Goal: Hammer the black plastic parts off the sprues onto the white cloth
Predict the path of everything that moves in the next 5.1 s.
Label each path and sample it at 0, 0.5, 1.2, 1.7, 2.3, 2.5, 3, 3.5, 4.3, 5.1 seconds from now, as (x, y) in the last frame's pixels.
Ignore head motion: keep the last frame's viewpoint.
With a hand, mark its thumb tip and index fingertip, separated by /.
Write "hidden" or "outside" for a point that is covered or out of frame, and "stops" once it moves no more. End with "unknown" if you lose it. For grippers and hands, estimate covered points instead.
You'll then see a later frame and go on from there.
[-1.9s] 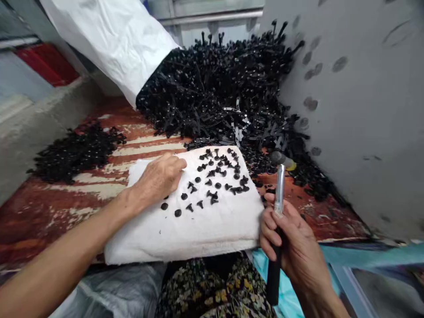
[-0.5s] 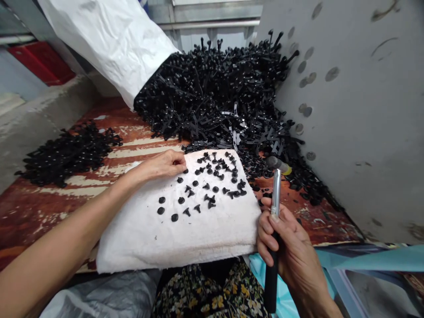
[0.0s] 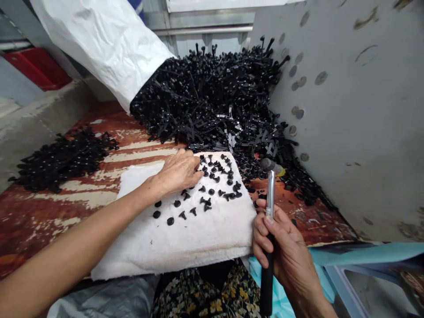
small hammer with black grip: (269, 233) (268, 231) (269, 227) (270, 226) (269, 226) (270, 227) (269, 222) (268, 224) (269, 224) (271, 230)
small black plastic pin: hidden hidden hidden hidden hidden (195, 162) (170, 173) (162, 191) (166, 191) hidden
left hand: (201, 172)/(194, 173) (197, 165)/(192, 173) (186, 156)/(184, 160) (191, 157)/(192, 159) (200, 155)/(202, 160) (195, 156)/(196, 160) (168, 171)/(167, 175) (159, 188)/(157, 192) (191, 163)/(190, 167) (180, 188)/(181, 194)

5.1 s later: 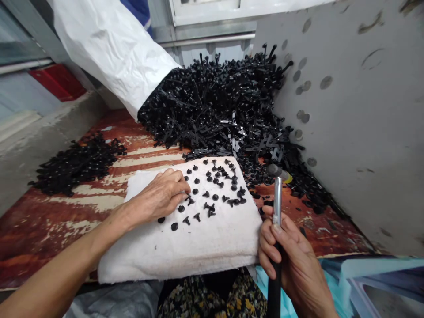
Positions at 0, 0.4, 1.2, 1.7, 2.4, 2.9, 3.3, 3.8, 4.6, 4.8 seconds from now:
small black plastic pin: (186, 220) (186, 220) (186, 220) (186, 220) (186, 220) (187, 223) (188, 225) (190, 228) hidden hidden
left hand: (184, 194)/(185, 199) (184, 187)/(184, 193) (192, 198)/(189, 207) (209, 185)/(206, 191) (200, 197)/(203, 205) (193, 212)/(196, 216) (194, 215)/(195, 221) (185, 220)/(188, 228) (213, 208)/(216, 212) (215, 209)/(217, 213)

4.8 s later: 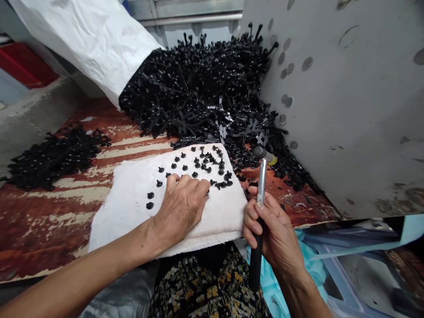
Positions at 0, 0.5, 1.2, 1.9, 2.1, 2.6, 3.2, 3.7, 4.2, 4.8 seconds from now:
left hand: (203, 193)/(205, 197) (203, 200)/(208, 204) (199, 182)/(203, 184) (200, 182)/(203, 178) (205, 176)/(209, 169) (201, 188)/(211, 181) (206, 197)/(218, 188) (208, 188)/(217, 183) (203, 181)/(213, 175) (217, 179)/(223, 181)

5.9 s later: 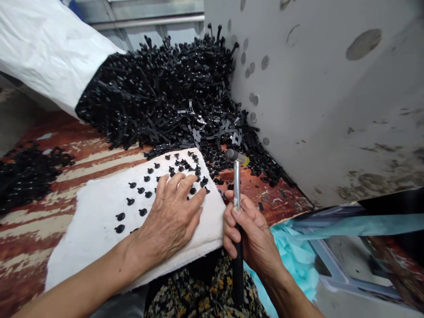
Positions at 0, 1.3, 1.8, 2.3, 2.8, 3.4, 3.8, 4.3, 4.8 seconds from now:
small hammer with black grip: (237, 223) (231, 234) (240, 229) (242, 228) (240, 217) (236, 207) (235, 204) stops
left hand: (196, 205)/(204, 192) (188, 210)/(195, 203) (192, 204)/(196, 200) (193, 205)/(198, 204) (179, 166)/(181, 169) (183, 167)/(190, 171) (173, 159)/(179, 162) (164, 163)/(163, 170) (163, 155)/(166, 160)
right hand: (232, 204)/(227, 195) (215, 212)/(206, 197) (225, 205)/(220, 193) (228, 204)/(221, 191) (233, 203)/(222, 191) (235, 204)/(225, 191) (234, 202)/(222, 189) (235, 202)/(226, 192) (235, 203)/(225, 195)

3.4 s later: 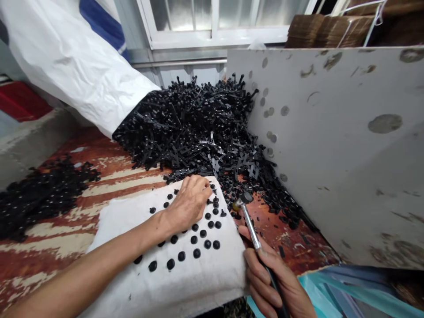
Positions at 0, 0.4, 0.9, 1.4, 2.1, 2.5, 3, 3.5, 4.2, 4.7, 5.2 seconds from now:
small hammer with black grip: (260, 253) (258, 247) (257, 244) (257, 244) (259, 245) (260, 247) (258, 247) (259, 248) (259, 245) (257, 243) hidden
left hand: (203, 195)/(209, 199) (194, 187)/(200, 190) (185, 189)/(183, 195) (184, 181)/(185, 185) (188, 183)/(184, 189) (187, 182)/(185, 187) (188, 182)/(187, 187) (186, 181)/(186, 185) (198, 179)/(198, 185) (192, 186)/(192, 190) (192, 186)/(190, 195)

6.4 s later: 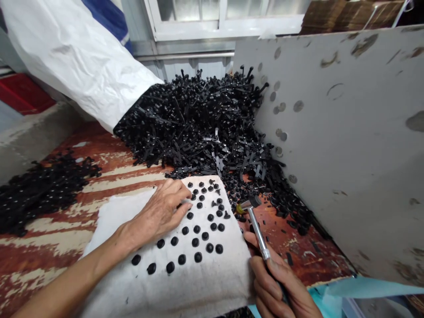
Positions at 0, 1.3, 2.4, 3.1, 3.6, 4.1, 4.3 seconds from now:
small hammer with black grip: (265, 253) (272, 254) outside outside outside outside outside
black plastic strap piece: hidden hidden outside outside outside outside (126, 317)
left hand: (189, 201)/(190, 202) (248, 166)/(252, 155) outside outside outside/(127, 317) (145, 283)/(135, 293) (145, 289)/(136, 290)
right hand: (266, 254)/(250, 232) (277, 261)/(252, 234) outside outside outside outside/(214, 314) outside/(213, 316)

